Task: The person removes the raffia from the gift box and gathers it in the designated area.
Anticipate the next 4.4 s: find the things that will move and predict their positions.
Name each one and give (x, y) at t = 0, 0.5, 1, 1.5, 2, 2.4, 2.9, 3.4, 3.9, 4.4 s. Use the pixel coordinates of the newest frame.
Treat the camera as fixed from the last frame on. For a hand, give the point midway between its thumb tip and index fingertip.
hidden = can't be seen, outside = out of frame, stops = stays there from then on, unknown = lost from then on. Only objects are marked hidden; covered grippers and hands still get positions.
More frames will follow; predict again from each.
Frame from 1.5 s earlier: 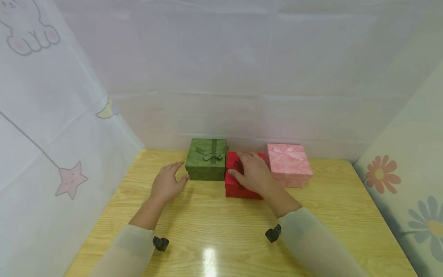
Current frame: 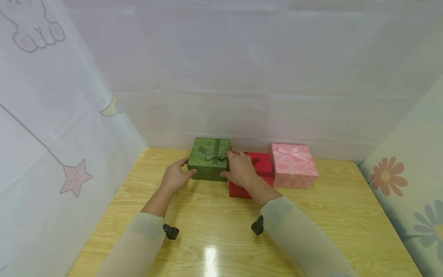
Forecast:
green gift box lid with bow: (210, 153) (208, 154) (209, 154) (210, 154) (210, 152) (208, 148) (207, 146) (205, 145) (204, 148) (203, 150)
left hand: (186, 163) (185, 164) (185, 164) (185, 163) (185, 161) (185, 158) (183, 157) (180, 157) (176, 157) (174, 157)
right hand: (217, 163) (218, 163) (218, 162) (218, 161) (219, 159) (220, 156) (219, 156) (218, 154) stops

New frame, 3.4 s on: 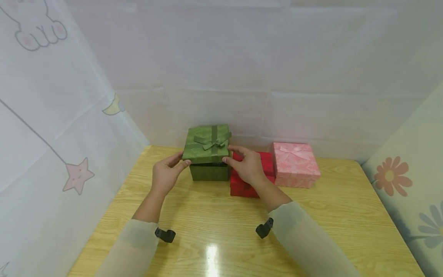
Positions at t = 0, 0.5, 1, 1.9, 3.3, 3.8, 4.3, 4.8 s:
green gift box lid with bow: (206, 144) (205, 147) (204, 149) (203, 157) (197, 160) (189, 162) (182, 164) (175, 165)
left hand: (181, 156) (177, 156) (175, 156) (174, 155) (165, 164) (165, 170) (157, 171) (150, 173)
right hand: (219, 153) (219, 152) (221, 150) (219, 154) (211, 165) (205, 168) (197, 169) (189, 171)

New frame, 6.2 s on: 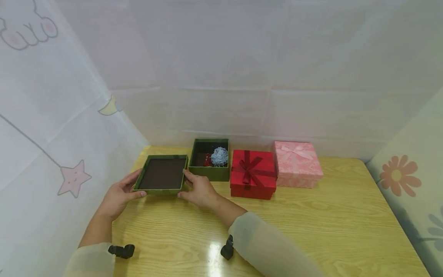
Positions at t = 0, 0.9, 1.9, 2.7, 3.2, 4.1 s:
left hand: (138, 181) (144, 185) (143, 181) (146, 167) (161, 163) (181, 156)
right hand: (175, 181) (177, 187) (178, 183) (181, 176) (189, 167) (206, 152)

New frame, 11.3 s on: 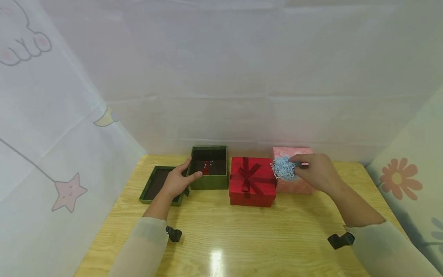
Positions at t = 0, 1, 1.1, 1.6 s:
light blue raffia bundle: (284, 168) (326, 182) (331, 185) (338, 192)
right hand: (288, 165) (330, 180) (333, 183) (342, 191)

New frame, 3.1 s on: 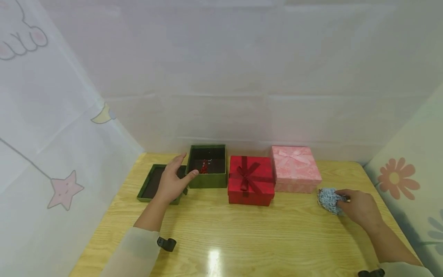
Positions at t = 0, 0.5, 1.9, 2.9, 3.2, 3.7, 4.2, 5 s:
left hand: (186, 162) (193, 165) (215, 181) (227, 186) (227, 185) (227, 184) (227, 179) (221, 179)
right hand: (331, 197) (326, 192) (273, 190) (262, 189) (262, 189) (262, 187) (263, 183) (264, 183)

